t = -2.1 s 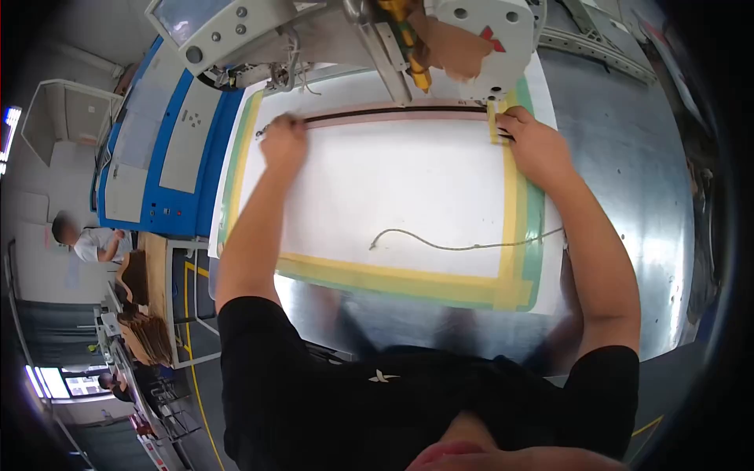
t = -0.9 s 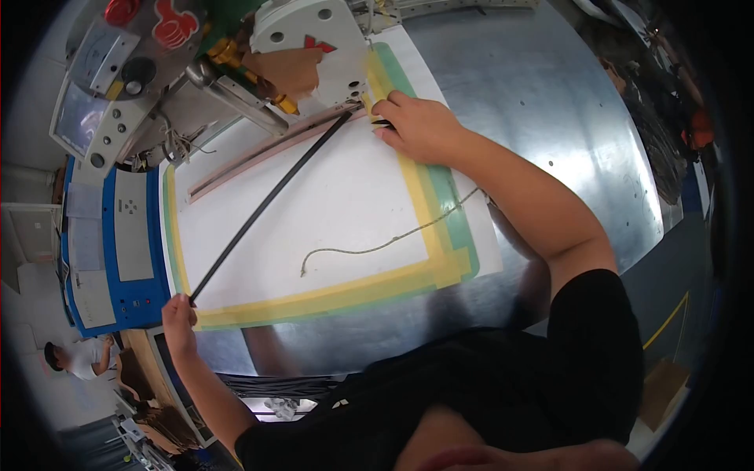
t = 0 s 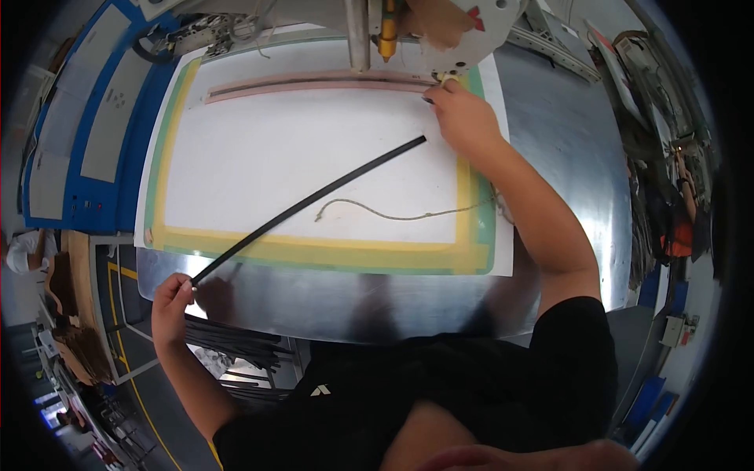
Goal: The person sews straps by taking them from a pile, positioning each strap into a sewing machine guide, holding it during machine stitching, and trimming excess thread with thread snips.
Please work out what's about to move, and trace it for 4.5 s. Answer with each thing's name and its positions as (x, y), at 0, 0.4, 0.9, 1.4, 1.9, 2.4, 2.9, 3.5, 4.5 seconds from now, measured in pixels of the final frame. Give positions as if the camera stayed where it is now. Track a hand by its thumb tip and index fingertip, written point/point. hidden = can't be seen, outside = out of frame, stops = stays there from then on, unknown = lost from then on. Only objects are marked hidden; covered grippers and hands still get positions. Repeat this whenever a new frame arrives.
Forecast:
black strap with metal clasp: (304, 203) (258, 188) (225, 211) (119, 369) (126, 371) hidden hidden hidden hidden
black thread snips on a cord: (431, 101) (449, 128) (451, 131) (456, 127) (457, 126) (457, 127) (468, 116) (476, 116) (467, 121)
left hand: (187, 279)/(193, 290) (203, 223)/(189, 209) (212, 237)/(208, 230) (90, 364)/(94, 362) (131, 353)/(135, 351) (228, 356)/(213, 340) (238, 395)/(240, 402) (214, 379)/(218, 381) (149, 393)/(150, 391)
right hand: (439, 110)/(430, 98) (451, 135)/(446, 119) (452, 134)/(446, 117) (453, 129)/(447, 113) (454, 127)/(449, 111) (453, 128)/(447, 111) (460, 120)/(455, 103) (465, 118)/(466, 100) (457, 125)/(456, 106)

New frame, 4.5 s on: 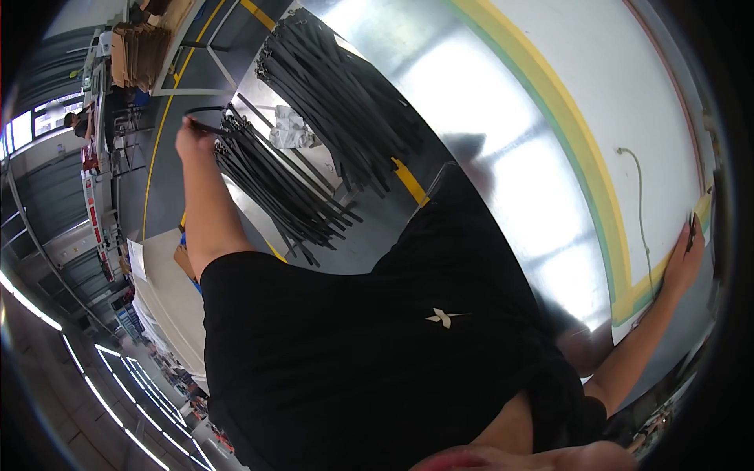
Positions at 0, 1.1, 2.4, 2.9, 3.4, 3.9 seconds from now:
black strap with metal clasp: (203, 125) (683, 212) (702, 272) (706, 268) (705, 279) (707, 271)
black thread snips on a cord: (692, 232) (666, 322) (684, 210) (686, 204) (689, 223) (697, 206)
left hand: (183, 120)/(186, 118) (656, 69)/(660, 85) (697, 166)/(695, 164) (688, 158)/(692, 158) (687, 186)/(701, 168) (688, 143)/(696, 154)
right hand: (688, 226)/(695, 215) (666, 319)/(679, 303) (683, 212)/(693, 191) (688, 209)/(691, 197) (694, 225)/(695, 220) (702, 207)/(700, 190)

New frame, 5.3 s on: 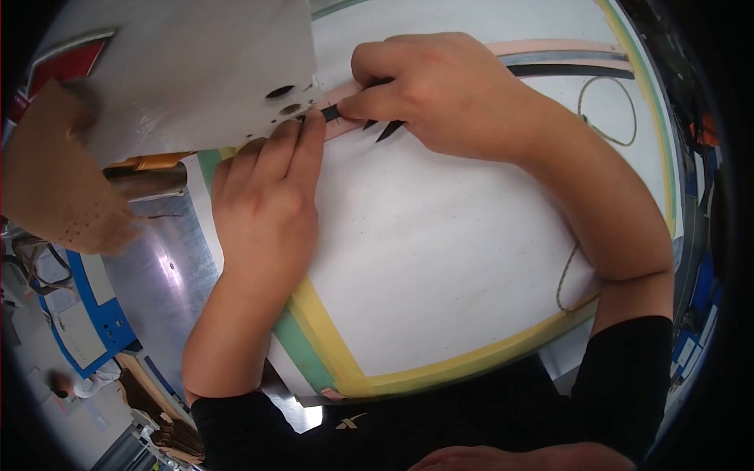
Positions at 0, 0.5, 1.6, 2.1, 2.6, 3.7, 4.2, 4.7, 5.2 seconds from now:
black strap with metal clasp: (524, 69) (529, 71) (532, 69) (565, 60) (538, 60) (526, 58) (493, 63) (518, 63) (502, 65)
black thread snips on a cord: (388, 126) (381, 130) (388, 126) (459, 113) (583, 82) (638, 88) (611, 82) (445, 118) (398, 140)
left hand: (291, 168)/(311, 115) (291, 169)/(312, 116) (295, 166)/(322, 117) (286, 171)/(321, 117) (285, 173)/(316, 114) (288, 172)/(319, 113) (285, 175)/(319, 115) (301, 169)/(320, 114) (314, 171)/(305, 124)
right hand: (393, 105)/(379, 112) (387, 111)/(366, 113) (388, 109)/(366, 110) (472, 98)/(454, 86) (604, 91)/(574, 61) (646, 85)/(629, 61) (619, 84)/(601, 63) (474, 119)/(454, 91) (421, 133)/(386, 104)

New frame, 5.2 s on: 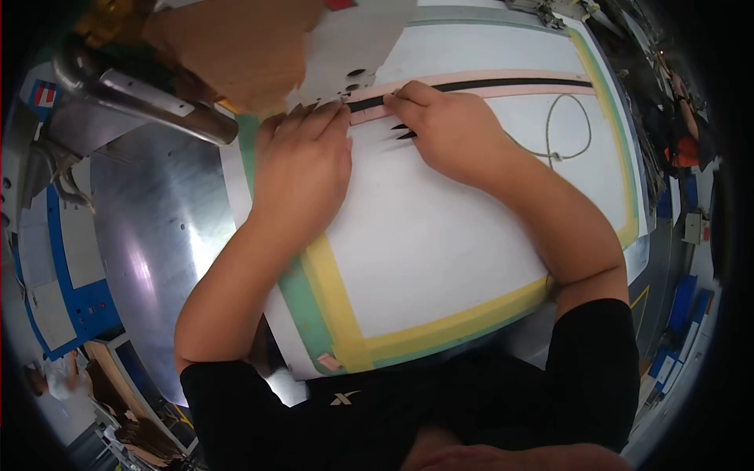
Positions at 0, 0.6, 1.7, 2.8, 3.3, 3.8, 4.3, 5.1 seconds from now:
black strap with metal clasp: (483, 84) (491, 85) (482, 87) (487, 88) (489, 86) (486, 85) (488, 83) (501, 84)
black thread snips on a cord: (406, 132) (396, 133) (394, 132) (389, 134) (389, 135) (388, 136) (385, 137) (452, 117)
left hand: (345, 145)/(345, 109) (357, 150)/(349, 118) (350, 153)/(339, 111) (364, 152)/(344, 107) (364, 151)/(343, 104) (365, 153)/(342, 103) (365, 150)/(345, 102) (373, 145)/(352, 104)
right hand: (424, 128)/(400, 106) (416, 124)/(405, 119) (416, 123)/(403, 117) (408, 126)/(400, 120) (408, 127)/(399, 120) (410, 127)/(401, 121) (411, 130)/(404, 123) (473, 114)/(454, 88)

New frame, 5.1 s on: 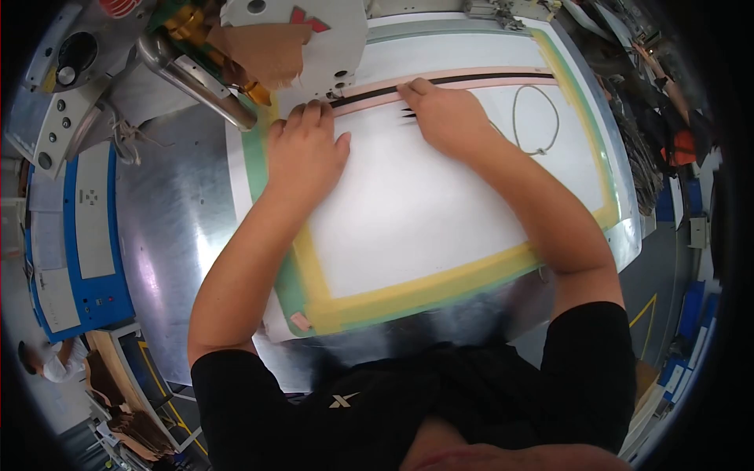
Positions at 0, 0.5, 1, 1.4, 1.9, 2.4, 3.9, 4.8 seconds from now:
black strap with metal clasp: (448, 79) (433, 82) (407, 88) (390, 92) (379, 95) (354, 102) (281, 126) (258, 136)
black thread snips on a cord: (411, 113) (411, 111) (457, 101) (439, 106) (437, 107) (471, 98) (407, 115) (397, 119)
left hand: (343, 136)/(327, 105) (344, 141)/(326, 110) (349, 145)/(319, 114) (388, 136)/(356, 100) (377, 139)/(348, 105) (363, 142)/(331, 111) (385, 138)/(352, 104) (357, 144)/(327, 114)
right hand: (428, 108)/(412, 89) (431, 108)/(408, 90) (474, 102)/(455, 84) (456, 105)/(437, 86) (456, 106)/(433, 88) (488, 100)/(468, 84) (426, 114)/(404, 96) (411, 116)/(388, 101)

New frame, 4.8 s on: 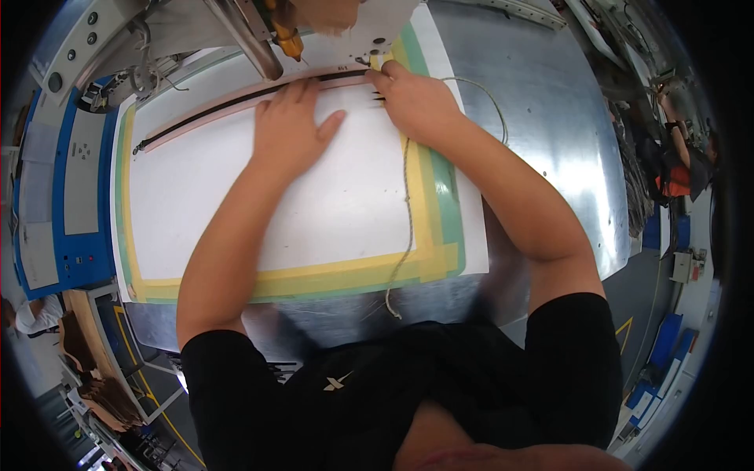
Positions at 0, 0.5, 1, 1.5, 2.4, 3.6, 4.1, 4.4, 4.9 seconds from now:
black strap with metal clasp: (245, 98) (282, 87) (276, 90) (272, 90) (271, 90) (435, 65) (466, 66) (474, 63) (465, 65)
black thread snips on a cord: (382, 97) (433, 89) (410, 70) (411, 71) (407, 81) (444, 81) (479, 81) (433, 79) (386, 93)
left hand: (338, 116)/(314, 84) (287, 124)/(260, 96) (289, 126)/(260, 97) (287, 124)/(260, 96) (245, 124)/(216, 114) (368, 117)/(350, 69) (345, 103)/(324, 73) (360, 106)/(344, 70) (365, 107)/(345, 68)
right hand: (395, 95)/(375, 78) (443, 93)/(431, 74) (421, 83)/(416, 70) (422, 80)/(417, 70) (408, 88)/(412, 78) (462, 84)/(457, 78) (492, 90)/(489, 77) (452, 81)/(448, 75) (405, 92)/(400, 72)

